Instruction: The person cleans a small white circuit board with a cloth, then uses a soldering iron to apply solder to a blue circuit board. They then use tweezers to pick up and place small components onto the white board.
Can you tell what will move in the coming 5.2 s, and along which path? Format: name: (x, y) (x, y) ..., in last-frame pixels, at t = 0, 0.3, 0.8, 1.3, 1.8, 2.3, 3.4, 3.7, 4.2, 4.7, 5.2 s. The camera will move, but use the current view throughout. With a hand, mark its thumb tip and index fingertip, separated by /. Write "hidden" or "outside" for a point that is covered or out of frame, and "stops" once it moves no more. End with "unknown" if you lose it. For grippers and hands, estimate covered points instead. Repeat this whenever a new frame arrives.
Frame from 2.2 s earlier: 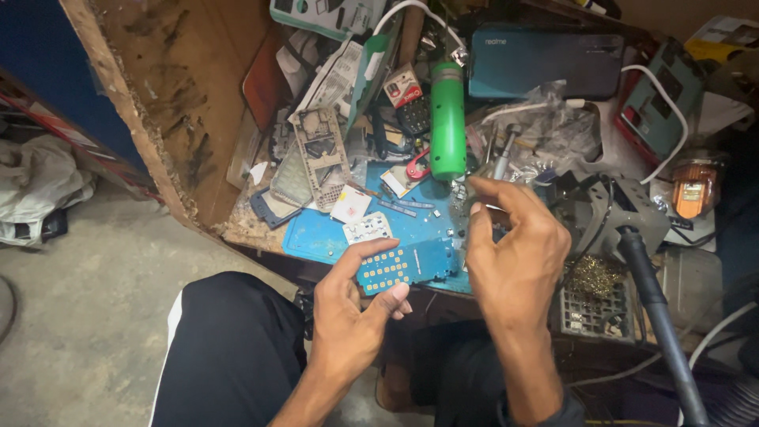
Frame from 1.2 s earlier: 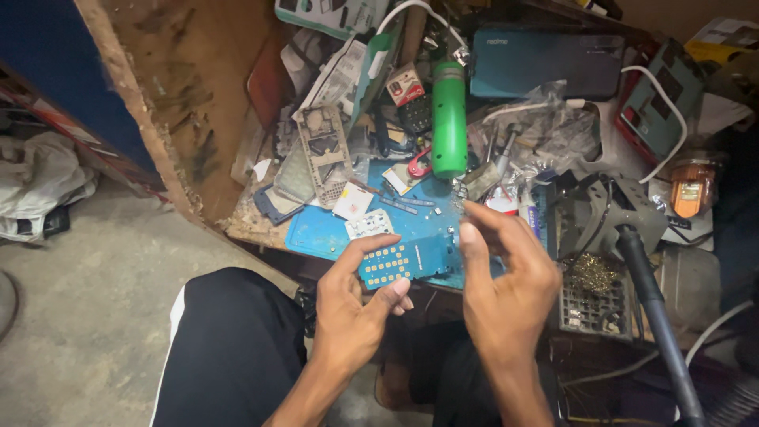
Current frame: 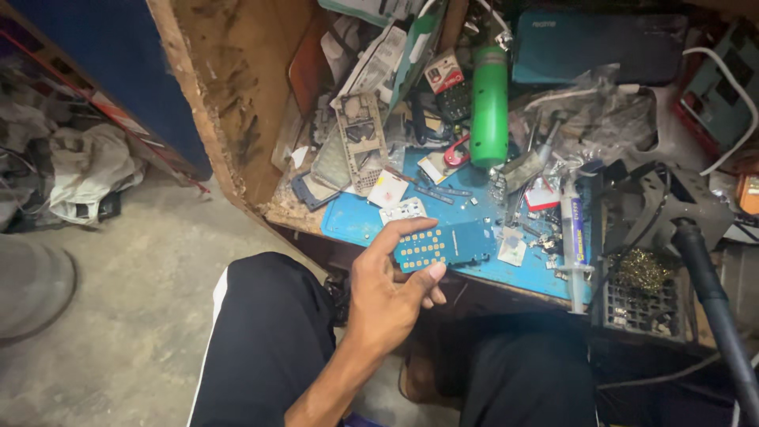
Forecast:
blue phone circuit board: (444, 246) (445, 245) (445, 244) (453, 228) (459, 226) (455, 228) (442, 224) (447, 231) (451, 232) (461, 228) (465, 221)
left hand: (440, 268)/(433, 225) (441, 267)/(436, 224) (444, 264)/(435, 209) (449, 245)/(426, 181) (454, 247)/(434, 180) (450, 249)/(431, 190) (436, 237)/(417, 183) (442, 247)/(424, 194) (445, 248)/(430, 192) (436, 238)/(415, 171) (383, 205)/(393, 192)
right hand: (428, 370)/(417, 351) (474, 365)/(460, 341) (453, 271)/(469, 210) (459, 260)/(481, 214) (462, 255)/(489, 208) (460, 258)/(487, 212) (457, 268)/(498, 205) (458, 263)/(488, 218) (455, 266)/(486, 218) (467, 261)/(499, 215) (472, 256)/(507, 212)

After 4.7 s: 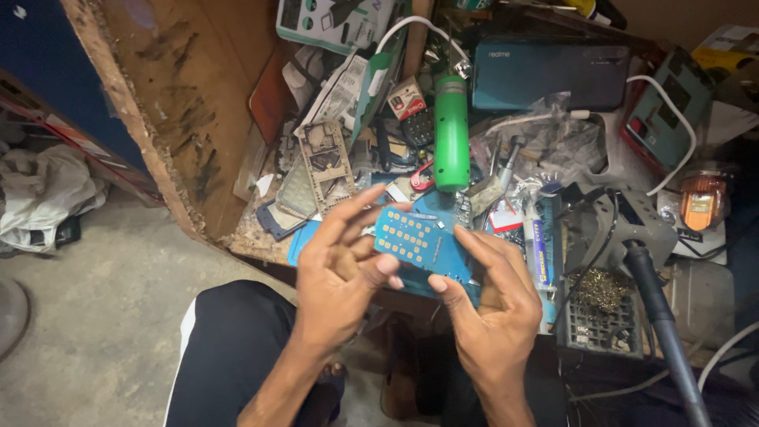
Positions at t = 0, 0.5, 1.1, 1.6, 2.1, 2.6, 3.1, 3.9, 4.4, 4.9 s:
blue phone circuit board: (422, 244) (427, 237) (410, 237) (390, 223) (418, 253) (444, 241) (443, 241) (443, 236) (437, 230) (437, 230)
small white keypad board: hidden hidden hidden hidden hidden (369, 241) (369, 241) (371, 245) (369, 247) (408, 272)
left hand: (396, 257)/(377, 190) (345, 224)/(356, 211) (404, 251)/(386, 193) (373, 234)/(355, 179) (411, 268)/(400, 206) (334, 221)/(327, 201) (366, 240)/(366, 218) (388, 256)/(373, 223) (385, 253)/(379, 224) (415, 271)/(415, 255)
right hand: (430, 276)/(459, 230) (435, 271)/(466, 226) (441, 271)/(482, 220) (481, 261)/(476, 245) (422, 282)/(452, 231) (444, 271)/(473, 240) (436, 266)/(460, 243) (435, 262)/(457, 237) (449, 256)/(460, 241) (423, 274)/(429, 253)

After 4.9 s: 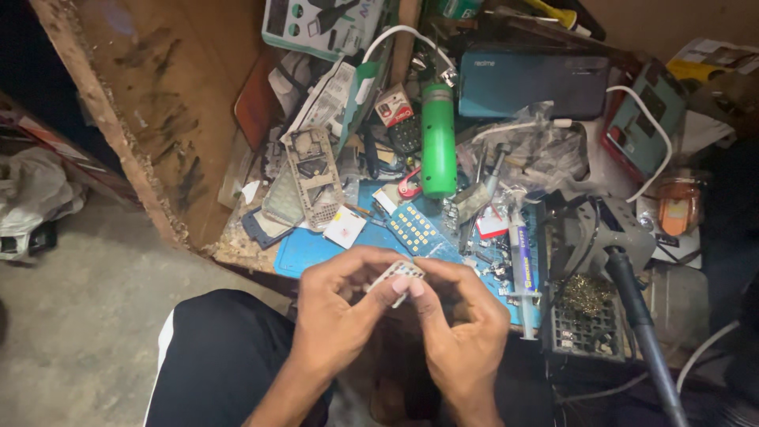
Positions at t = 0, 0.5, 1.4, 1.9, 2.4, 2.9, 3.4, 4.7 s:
small white keypad board: (397, 282) (335, 232) (370, 252) (374, 251) (344, 237) (382, 264) (383, 263) (376, 260)
left hand: (404, 281)/(404, 265) (337, 237)/(341, 212) (378, 254)/(374, 228) (381, 257)/(378, 234) (350, 247)/(345, 213) (385, 267)/(386, 245) (387, 265)/(387, 246) (370, 249)/(384, 239)
right hand: (413, 284)/(418, 263) (443, 278)/(442, 266) (456, 267)/(453, 245) (499, 216)/(507, 181) (485, 211)/(493, 177) (444, 240)/(449, 227) (467, 239)/(467, 224) (482, 251)/(475, 237)

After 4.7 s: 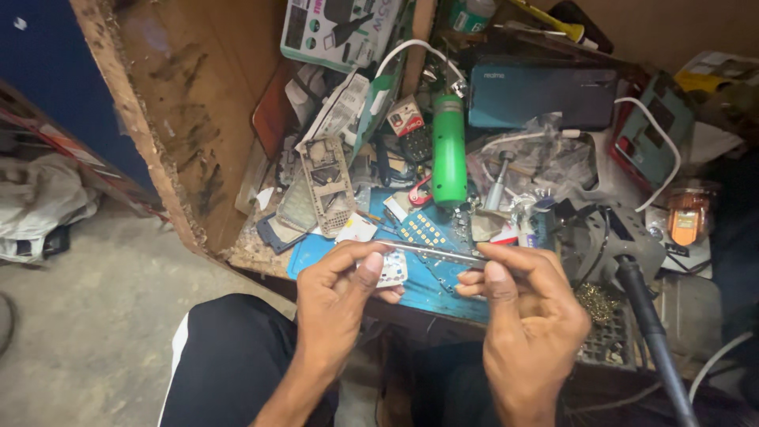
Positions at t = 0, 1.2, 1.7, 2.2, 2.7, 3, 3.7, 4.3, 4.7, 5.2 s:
small white keypad board: (385, 269) (396, 299) (395, 297) (398, 295) (400, 283) (410, 283) (420, 285) (382, 282) stops
metal tweezers: (436, 253) (478, 296) (483, 300) (488, 302) (511, 302) (495, 315) (500, 315) (493, 323) (486, 320) (481, 315)
left hand: (380, 258)/(393, 249) (396, 276)/(405, 288) (403, 278)/(406, 284) (407, 277)/(411, 283) (408, 273)/(416, 263) (416, 283)/(411, 255) (422, 281)/(417, 257) (389, 285)/(387, 251) (390, 289)/(383, 258) (385, 286)/(376, 257)
right hand: (491, 261)/(483, 247) (445, 291)/(437, 283) (446, 294)/(445, 282) (447, 294)/(447, 285) (491, 282)/(469, 258) (436, 286)/(444, 263) (440, 288)/(454, 277) (438, 290)/(444, 279) (429, 292)/(432, 290) (422, 291)/(432, 289)

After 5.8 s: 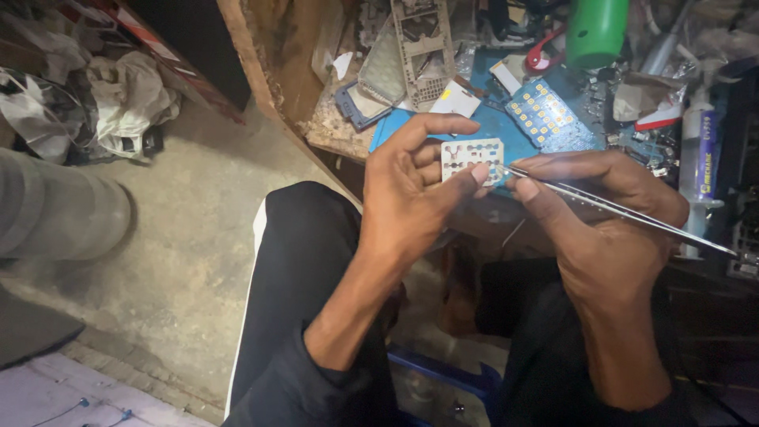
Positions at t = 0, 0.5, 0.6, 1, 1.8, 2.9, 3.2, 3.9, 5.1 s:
small white keypad board: (472, 163) (473, 162) (474, 162) (474, 164) (473, 167) (470, 172) (472, 171) (475, 167) (455, 149)
metal tweezers: (617, 209) (611, 205) (612, 204) (610, 205) (613, 209) (610, 208) (612, 208) (617, 206) (595, 209)
left hand: (484, 167)/(474, 125) (483, 165)/(472, 127) (484, 167)/(473, 127) (484, 167)/(470, 127) (484, 169)/(469, 129) (482, 171)/(464, 132) (482, 171)/(464, 131) (486, 169)/(465, 130) (468, 155)/(459, 118)
right hand: (522, 179)/(540, 172) (519, 177)/(540, 165) (520, 177)/(542, 165) (519, 178)/(539, 167) (520, 188)/(537, 170) (516, 187)/(528, 170) (514, 188)/(529, 170) (527, 188)/(546, 174) (514, 189)/(518, 173)

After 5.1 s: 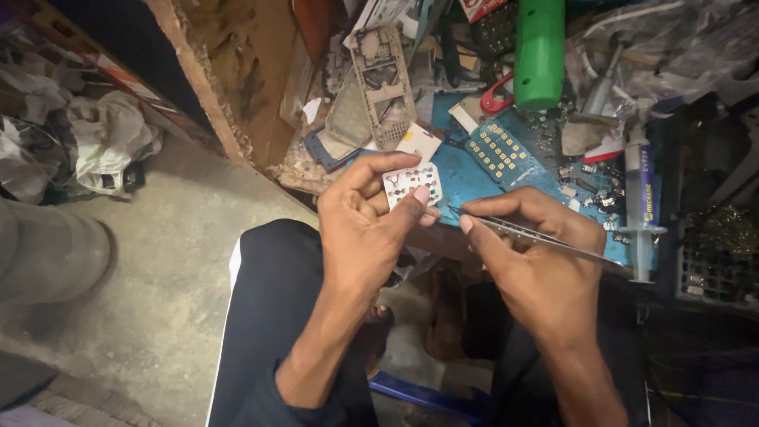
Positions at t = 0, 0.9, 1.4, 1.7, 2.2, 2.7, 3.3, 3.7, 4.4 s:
small white keypad board: (413, 187) (429, 201) (457, 218) (452, 210) (420, 192) (424, 193) (430, 192) stops
metal tweezers: (540, 240) (573, 239) (568, 245) (569, 244) (568, 240) (552, 240) (557, 234) stops
left hand: (425, 192)/(415, 159) (440, 204)/(431, 163) (467, 226)/(462, 198) (463, 218)/(464, 199) (430, 194)/(433, 191) (434, 194)/(436, 186) (442, 199)/(435, 181) (446, 200)/(437, 180) (450, 200)/(437, 176)
right hand: (468, 223)/(471, 208) (498, 205)/(502, 190) (486, 213)/(489, 201) (487, 209)/(491, 197) (494, 210)/(501, 200) (491, 216)/(502, 201) (497, 213)/(505, 209) stops

